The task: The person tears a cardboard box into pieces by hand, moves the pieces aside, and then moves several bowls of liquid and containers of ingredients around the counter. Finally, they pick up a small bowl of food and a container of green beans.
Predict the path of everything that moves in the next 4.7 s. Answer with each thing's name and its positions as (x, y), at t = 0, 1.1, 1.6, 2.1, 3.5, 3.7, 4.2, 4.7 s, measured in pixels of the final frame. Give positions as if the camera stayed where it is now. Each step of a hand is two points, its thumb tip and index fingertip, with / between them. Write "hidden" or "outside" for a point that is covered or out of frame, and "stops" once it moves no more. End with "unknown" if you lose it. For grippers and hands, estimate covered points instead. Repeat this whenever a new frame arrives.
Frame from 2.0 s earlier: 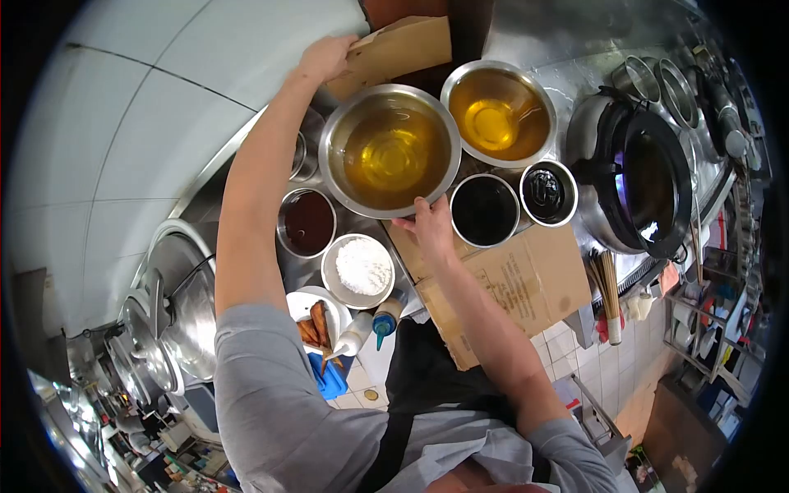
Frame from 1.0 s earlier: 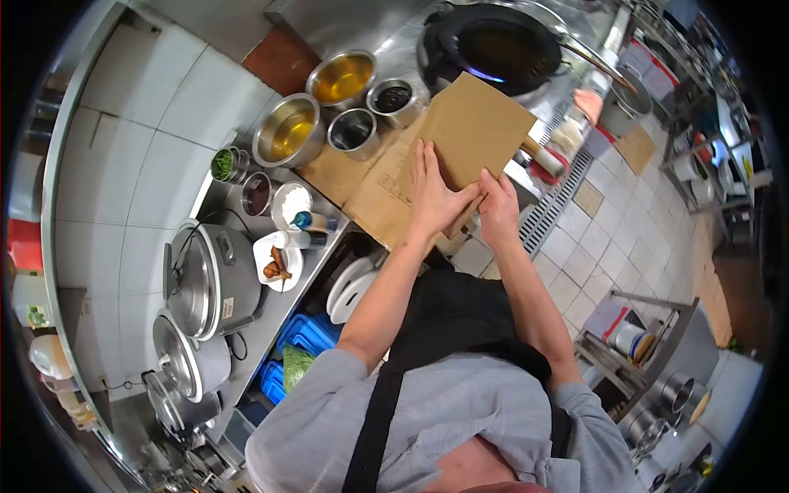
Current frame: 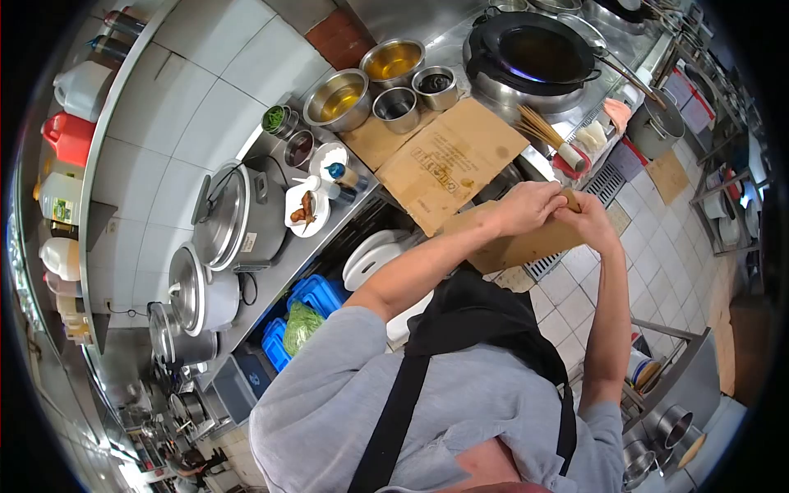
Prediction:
plain brown cardboard sheet: (512, 240) (571, 252) (567, 213) (554, 173) (542, 143) (533, 127) (530, 113) (547, 124)
left hand: (564, 202)/(551, 202) (610, 207)/(600, 211) (596, 183)/(598, 184) (575, 127)/(576, 125) (518, 114)/(512, 124) (510, 107)/(501, 123) (510, 105)/(503, 110) (531, 154)/(539, 132)
right hand: (558, 212)/(556, 211) (594, 235)/(598, 231) (591, 212)/(594, 209) (578, 158)/(582, 152) (552, 106)/(553, 105) (543, 114)/(541, 111) (539, 109)/(547, 112) (553, 104)/(549, 109)

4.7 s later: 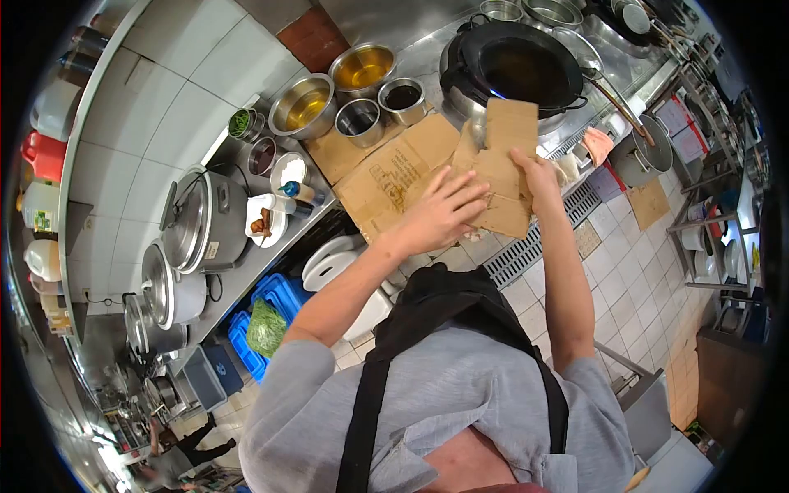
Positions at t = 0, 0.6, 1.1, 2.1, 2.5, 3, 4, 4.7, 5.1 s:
plain brown cardboard sheet: (504, 170) (478, 200) (484, 184) (478, 168) (494, 146) (504, 93) (299, 48) (315, 77) (332, 79)
torn cardboard scrap: hidden hidden (451, 210) (441, 204) (456, 179) (407, 169) (356, 154) stops
left hand: (470, 215)/(483, 194) (473, 171)/(474, 165) (463, 138)/(458, 134) (472, 120)/(454, 126) (468, 125)/(464, 117) (416, 170)/(394, 168) (289, 40)/(291, 33) (302, 89)/(305, 89) (303, 102)/(309, 103)
right hand: (514, 149)/(511, 152) (484, 176)/(489, 172) (494, 156)/(495, 149) (464, 149)/(467, 141) (505, 128)/(504, 120) (520, 64)/(520, 63) (302, 28)/(309, 22) (311, 119)/(321, 130) (312, 121)/(316, 129)

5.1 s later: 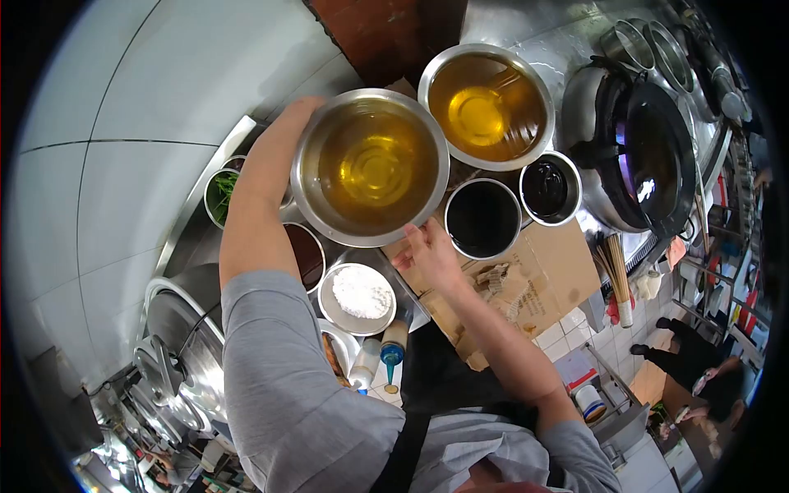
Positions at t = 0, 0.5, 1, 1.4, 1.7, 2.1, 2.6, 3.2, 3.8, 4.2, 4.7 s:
torn cardboard scrap: (499, 291) (499, 291) (499, 291) (499, 291) (499, 291) (499, 291) (499, 291) (499, 291) (499, 308) (501, 300) (585, 341)
left hand: (344, 128)/(352, 127) (340, 128)/(347, 129) (335, 131)/(341, 133) (341, 127)/(345, 130) (351, 104)/(354, 118) (352, 100)/(360, 119) (328, 97)/(332, 118) (297, 70)/(290, 88) (502, 350)/(492, 313) (502, 330)/(499, 310) (574, 383)/(586, 362)
right hand: (408, 224)/(407, 230) (508, 259)/(504, 249) (507, 249)/(501, 236) (505, 249)/(500, 236) (487, 283)/(483, 270) (408, 222)/(401, 218) (402, 210)/(396, 207) (448, 285)/(449, 267) (501, 308)/(517, 277) (501, 301)/(501, 280) (586, 348)/(583, 333)

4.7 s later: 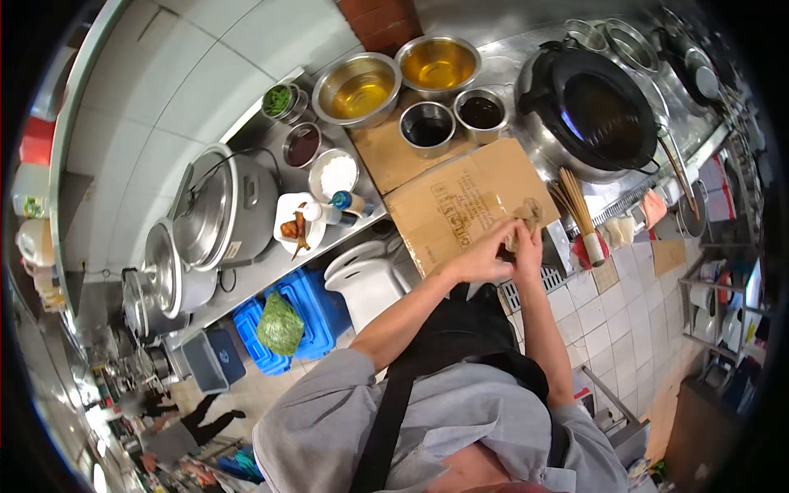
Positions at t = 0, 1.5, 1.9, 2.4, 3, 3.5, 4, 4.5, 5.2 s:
torn cardboard scrap: (523, 224) (650, 368) (676, 433) (706, 445) hidden hidden hidden hidden hidden
left hand: (509, 254)/(515, 223) (621, 322)/(620, 317) (656, 392)/(656, 385) (674, 424)/(695, 412) (687, 445)/(686, 448) unknown
right hand: (520, 222)/(518, 215) (586, 324)/(589, 309) (647, 387)/(648, 382) (693, 411)/(693, 405) (688, 451)/(690, 443) unknown

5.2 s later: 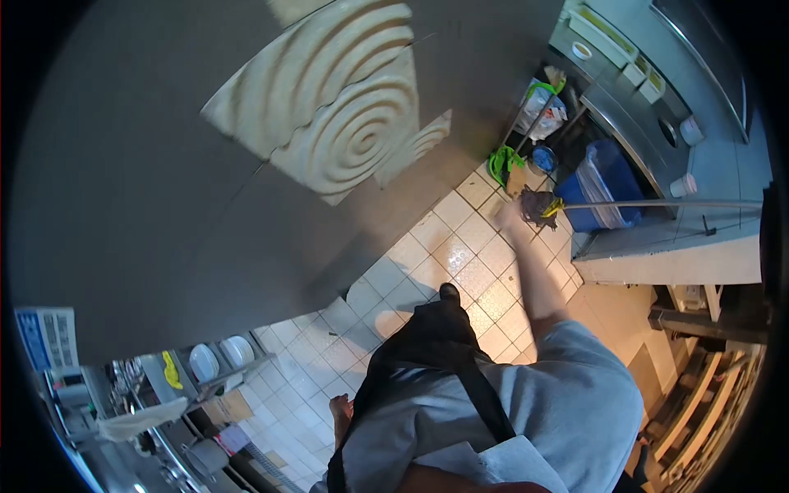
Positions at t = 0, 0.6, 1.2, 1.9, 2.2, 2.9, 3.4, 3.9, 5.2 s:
left hand: (345, 391)/(344, 390) (359, 448)/(358, 447) outside/(327, 492) outside outside outside outside outside outside
right hand: (491, 211)/(495, 205) (366, 335)/(368, 333) (226, 416)/(227, 415) (235, 440)/(234, 438) (228, 468)/(227, 465) outside outside outside outside

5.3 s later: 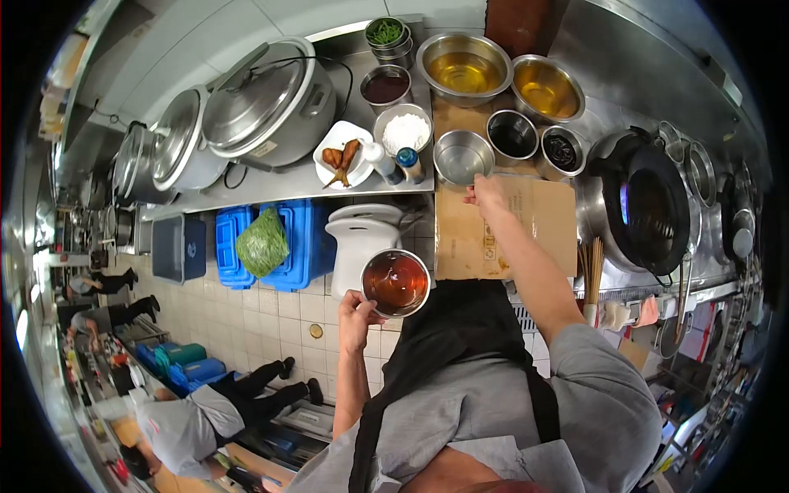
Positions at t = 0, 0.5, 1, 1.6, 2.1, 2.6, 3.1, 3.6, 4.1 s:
steel pot of red liquid: (396, 282) (394, 248) (408, 229) (536, 207) (568, 200) stops
steel pot of clear liquid: (464, 158) (461, 133) (460, 126) stops
left hand: (373, 302)/(367, 301) (371, 263)/(364, 263) (383, 242)/(378, 241) (514, 207)/(510, 204) (548, 173)/(540, 175) (515, 271)/(521, 231) (516, 279)/(521, 236) (509, 274)/(517, 227) (533, 376)/(544, 359)
right hand: (476, 175)/(471, 183) (469, 150)/(463, 157) (464, 140)/(460, 147) (565, 224)/(554, 229) (582, 218)/(580, 221) (574, 260)/(565, 266) (546, 267)/(549, 265) (547, 345)/(534, 346) (473, 465)/(473, 462)

